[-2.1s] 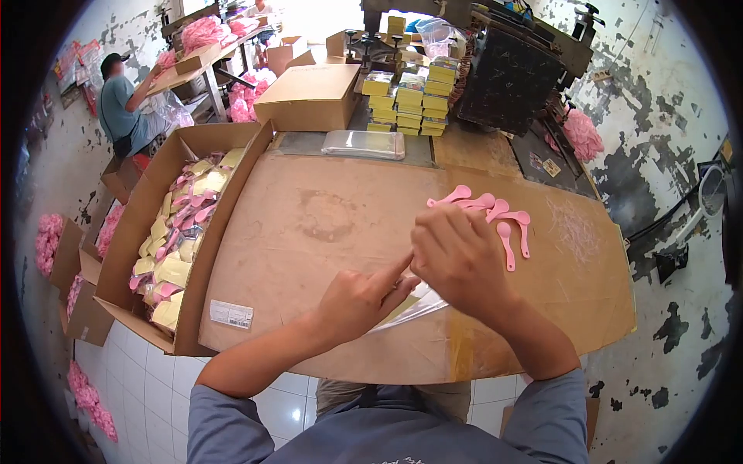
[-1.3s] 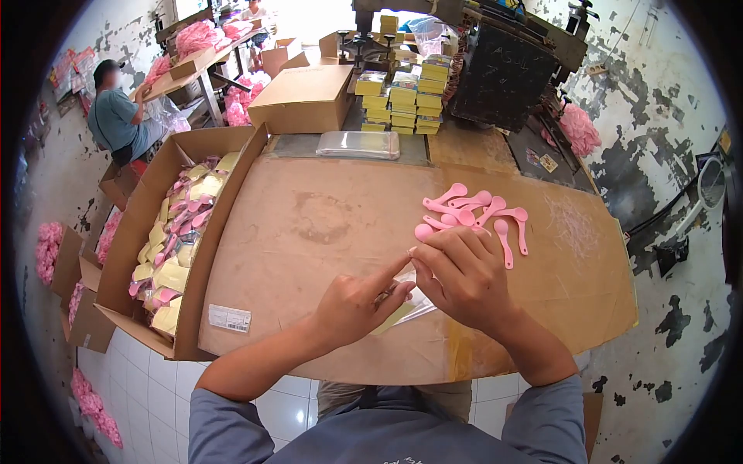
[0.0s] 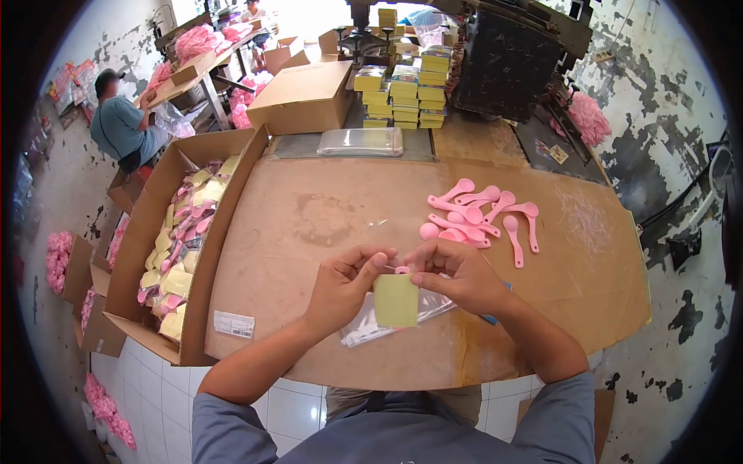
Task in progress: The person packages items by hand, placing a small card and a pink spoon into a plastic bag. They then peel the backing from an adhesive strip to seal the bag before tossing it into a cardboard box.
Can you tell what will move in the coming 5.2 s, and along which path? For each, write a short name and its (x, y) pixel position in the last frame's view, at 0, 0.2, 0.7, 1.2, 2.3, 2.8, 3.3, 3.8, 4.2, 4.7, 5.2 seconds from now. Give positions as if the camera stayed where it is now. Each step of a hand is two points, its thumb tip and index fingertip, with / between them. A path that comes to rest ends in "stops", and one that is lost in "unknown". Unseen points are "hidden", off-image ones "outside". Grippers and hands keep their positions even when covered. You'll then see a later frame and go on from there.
clear packet with yellow-backed card and pink spoon: (396, 299) (408, 299) (406, 304) (404, 303) (304, 173) (218, 162) stops
blue picture card with yellow back: (486, 299) (486, 299) (486, 299) (486, 299) (486, 299) (487, 295) (489, 285) (445, 310) (454, 264) (440, 291) (445, 283)
left hand: (383, 259)/(395, 256) (393, 269)/(401, 260) (389, 278)/(403, 269) (393, 276)/(403, 269) (296, 205)/(302, 191) (402, 292)/(400, 273) (399, 286)/(397, 278) (391, 272)/(392, 270) (400, 277)/(402, 268) (411, 301)/(413, 290) (413, 297)/(413, 292)
right hand: (415, 279)/(406, 263) (422, 270)/(414, 261) (431, 272)/(423, 267) (428, 276)/(422, 267) (468, 260)/(461, 239) (490, 289)/(490, 270) (491, 271)/(487, 263) (445, 307)/(438, 302) (461, 266)/(460, 255) (447, 286)/(441, 271) (451, 281)/(446, 267)

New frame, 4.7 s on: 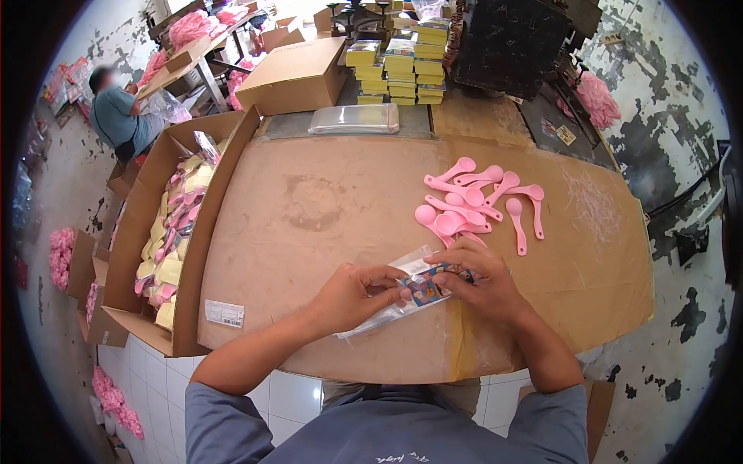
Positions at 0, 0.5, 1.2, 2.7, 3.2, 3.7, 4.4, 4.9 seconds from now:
clear plastic bag: (395, 299) (396, 299) (395, 298) (395, 311) (389, 307) (392, 325) (468, 234) (448, 209)
blue picture card with yellow back: (432, 283) (438, 274) (403, 282) (396, 310) (393, 311) (391, 336) (468, 247) (449, 218)
pink plastic spoon: (453, 209) (453, 209) (453, 209) (439, 253) (385, 307) (390, 328) (461, 214) (444, 204)
left hand: (402, 291)/(405, 279) (404, 287)/(406, 281) (401, 281)/(404, 275) (407, 284)/(418, 278) (401, 280)/(411, 280) (403, 296)/(418, 279) (464, 199)/(475, 179) (443, 188)/(455, 177)
right hand: (441, 276)/(434, 260) (445, 271)/(441, 256) (437, 278)/(433, 266) (441, 265)/(460, 205) (430, 284)/(424, 261) (431, 308)/(426, 300) (489, 167)/(490, 152) (484, 146)/(476, 129)

